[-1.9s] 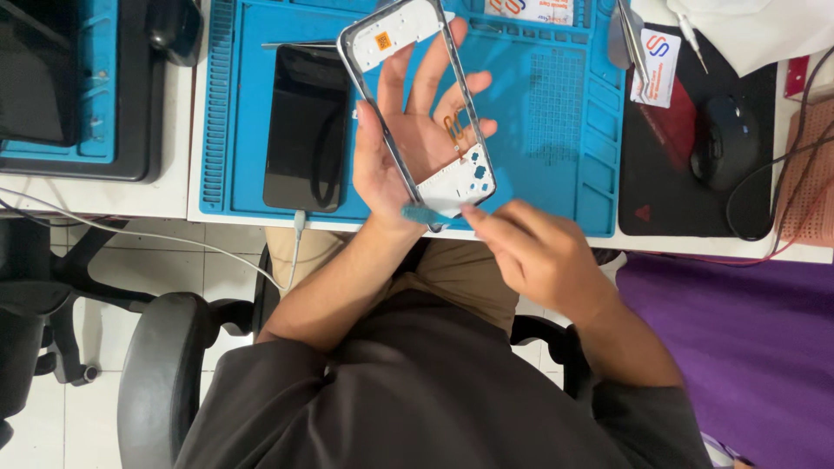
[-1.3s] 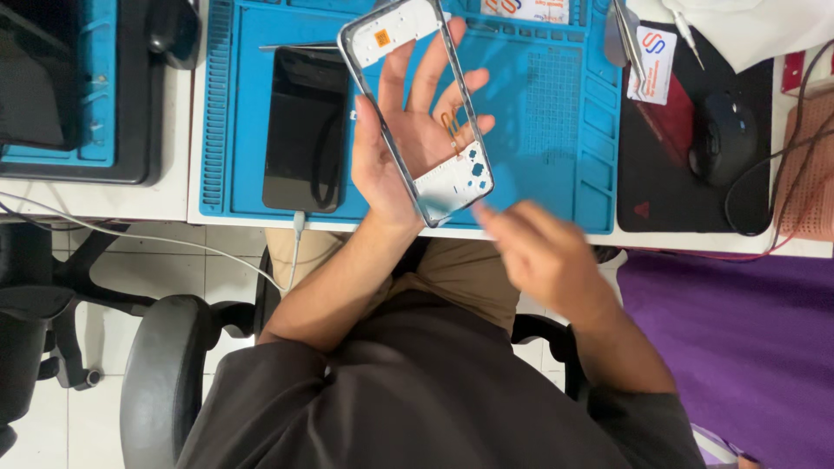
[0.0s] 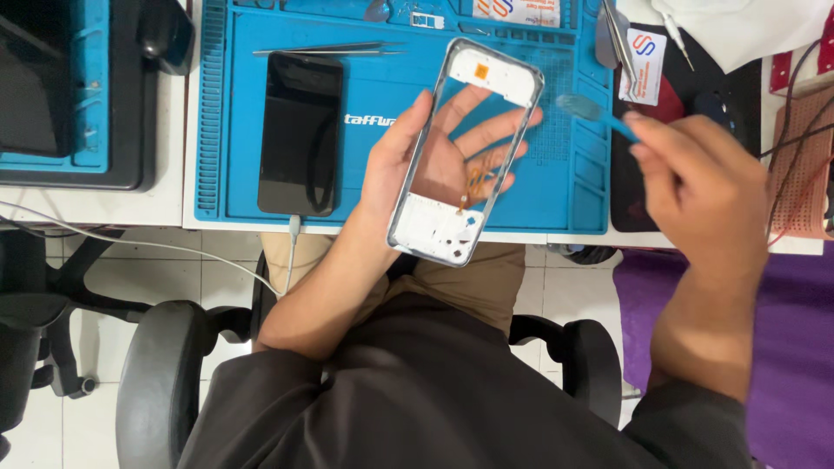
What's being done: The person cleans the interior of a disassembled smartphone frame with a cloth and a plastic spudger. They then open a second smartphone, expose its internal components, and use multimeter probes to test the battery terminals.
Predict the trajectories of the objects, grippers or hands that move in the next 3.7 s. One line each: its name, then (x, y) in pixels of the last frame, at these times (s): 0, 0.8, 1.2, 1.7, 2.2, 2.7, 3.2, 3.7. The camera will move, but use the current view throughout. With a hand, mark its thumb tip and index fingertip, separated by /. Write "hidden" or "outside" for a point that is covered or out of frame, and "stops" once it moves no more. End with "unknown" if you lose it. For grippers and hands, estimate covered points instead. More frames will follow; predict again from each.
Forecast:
white smartphone frame: (465, 152) (479, 178) (468, 163) (468, 163) (455, 146) (452, 138) (449, 136) (478, 189)
blue toothbrush: (628, 129) (581, 100) (519, 139) (523, 121) (478, 189) (505, 180) (489, 188) (573, 113)
left hand: (420, 93)/(495, 90) (456, 116)/(504, 89) (436, 99)/(498, 93) (435, 99)/(492, 93) (417, 83)/(467, 56) (409, 77)/(461, 49) (404, 75)/(458, 49) (477, 117)/(529, 124)
right hand: (638, 147)/(629, 125) (591, 118)/(583, 100) (549, 142)/(534, 123) (526, 147)/(508, 130) (491, 189)/(475, 177) (512, 200)/(498, 187) (500, 211)/(484, 200) (543, 126)/(545, 97)

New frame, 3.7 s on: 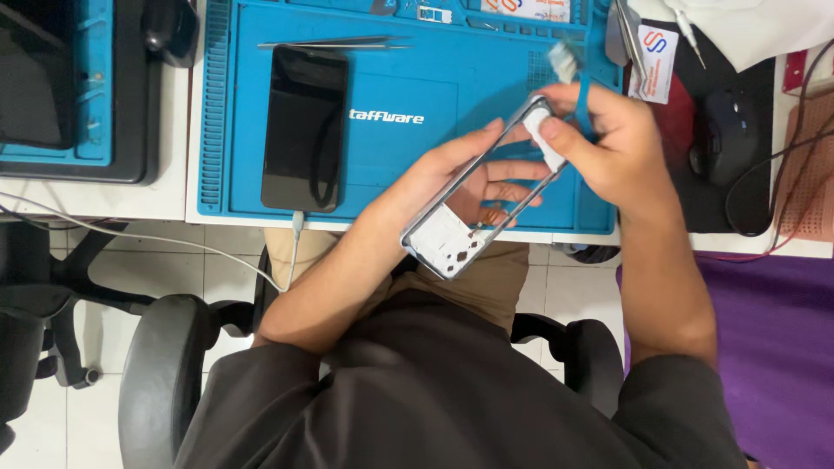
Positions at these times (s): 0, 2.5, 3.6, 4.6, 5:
white smartphone frame: (485, 188) (448, 173) stops
blue toothbrush: (584, 111) hidden (527, 142) (525, 166) (552, 130)
left hand: (485, 114)/(538, 122) (450, 147)/(465, 72) (455, 173)/(467, 87) (448, 178)/(466, 87) (456, 164)/(462, 81)
right hand: (553, 124)/(555, 94) outside (567, 161)/(525, 145) (563, 170)/(533, 164) (590, 130)/(555, 134)

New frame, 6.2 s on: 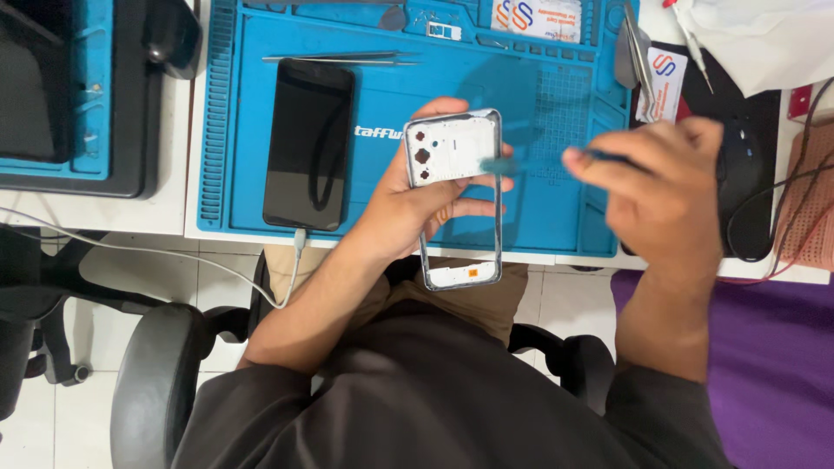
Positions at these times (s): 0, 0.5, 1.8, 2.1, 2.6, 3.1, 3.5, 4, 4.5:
white smartphone frame: (456, 199) (458, 201) (457, 222) stops
blue toothbrush: (568, 159) (562, 148) (530, 164) (511, 182) (516, 187) (525, 180) (538, 168) (517, 176) (519, 174)
left hand: (465, 181)/(466, 101) (465, 184)/(466, 103) (453, 234)/(482, 126) (453, 236)/(480, 127) (459, 235)/(481, 130) (456, 230)/(479, 127) (460, 233)/(482, 128) (459, 235)/(483, 131) (460, 234)/(487, 133)
right hand: (584, 149)/(562, 162) (593, 152)/(561, 157) (561, 167)/(523, 169) (556, 180)/(518, 183) (561, 185)/(523, 187) (571, 185)/(532, 182) (574, 177)/(531, 170) (554, 175)/(522, 182) (558, 172)/(519, 177)

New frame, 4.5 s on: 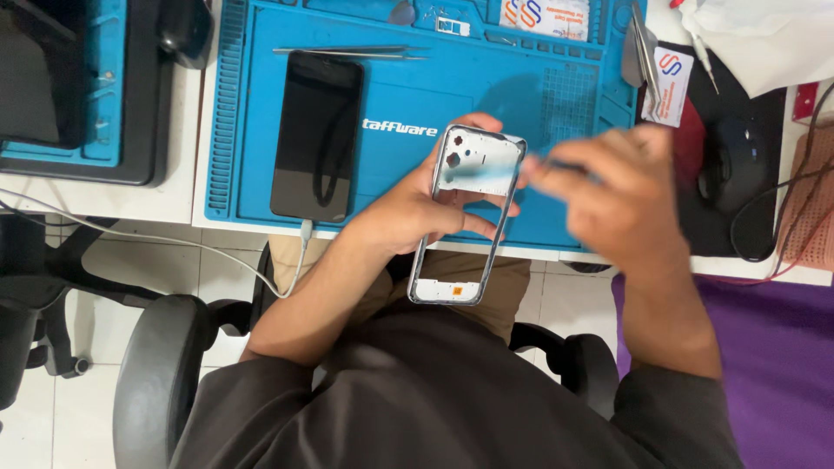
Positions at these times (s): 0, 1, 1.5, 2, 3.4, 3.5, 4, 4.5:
blue toothbrush: (528, 165) (527, 168) (520, 173) (514, 184) (585, 153) (544, 188) (544, 173) (548, 151)
left hand: (468, 224)/(497, 125) (486, 228)/(507, 129) (482, 210)/(501, 130) (481, 209)/(502, 127) (486, 186)/(492, 111) (483, 199)/(494, 117) stops
right hand: (566, 164)/(527, 168) (573, 176)/(531, 167) (561, 182)/(527, 171) (564, 191)/(524, 180) (610, 168)/(579, 159) (589, 191)/(552, 187) (583, 177)/(545, 171) (579, 165)/(541, 151)

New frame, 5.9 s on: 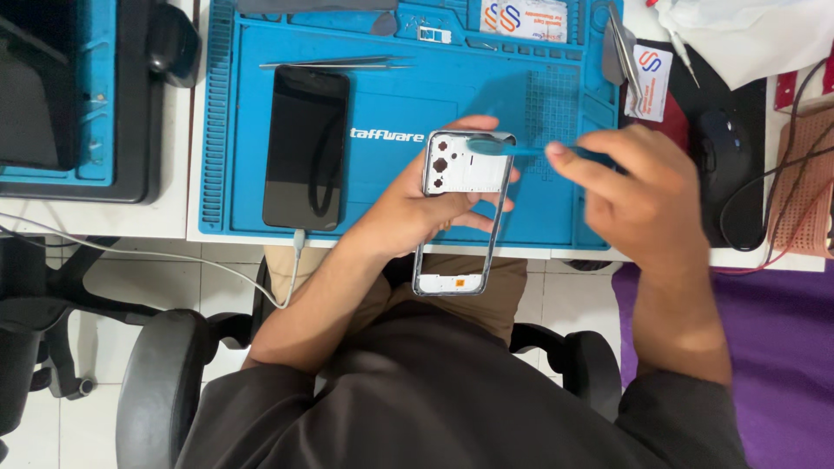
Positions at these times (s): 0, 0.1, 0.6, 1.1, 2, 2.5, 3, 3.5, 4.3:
blue toothbrush: (553, 152) (525, 151) (532, 151) (517, 174) (544, 187) (544, 196) (586, 168) (573, 181) (547, 202)
left hand: (478, 198)/(490, 121) (477, 202)/(492, 123) (481, 204)/(490, 118) (476, 206)/(486, 130) (470, 203)/(478, 123) (469, 202)/(477, 123) (473, 204)/(483, 126) (475, 203)/(483, 127) (465, 210)/(484, 127)
right hand: (593, 161)/(553, 156) (570, 164)/(532, 157) (573, 160)/(527, 155) (562, 178)/(516, 174) (581, 189)/(544, 181) (584, 197)/(553, 198) (610, 183)/(587, 180) (600, 192)/(570, 185) (591, 209)/(557, 203)

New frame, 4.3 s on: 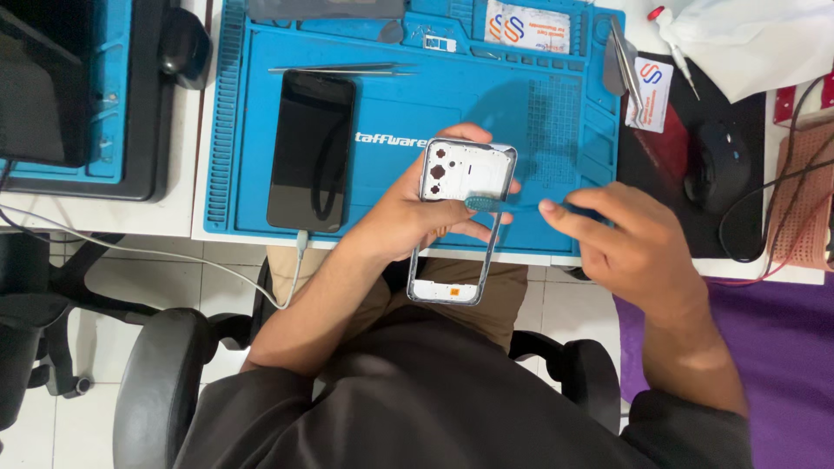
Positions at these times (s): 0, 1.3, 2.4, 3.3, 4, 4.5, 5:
white smartphone frame: (460, 221) (462, 224) (463, 224) (435, 188) (450, 196) (463, 185) (483, 175)
blue toothbrush: (547, 207) (524, 173) (556, 171) (566, 125) (583, 120) stops
black computer mouse: (717, 165) (717, 165) (717, 165) (717, 165) (762, 176) (755, 161) (758, 160)
left hand: (466, 214)/(487, 133) (476, 213)/(490, 139) (474, 208)/(486, 130) (442, 168)/(412, 89) (397, 131)/(426, 96) (453, 151)/(426, 104) (462, 156)/(428, 94)
right hand: (590, 216)/(556, 209) (554, 186)/(519, 178) (582, 190)/(548, 177) (573, 157)/(571, 132) (738, 181)/(773, 157) (739, 169)/(784, 138) (739, 169)/(782, 141)

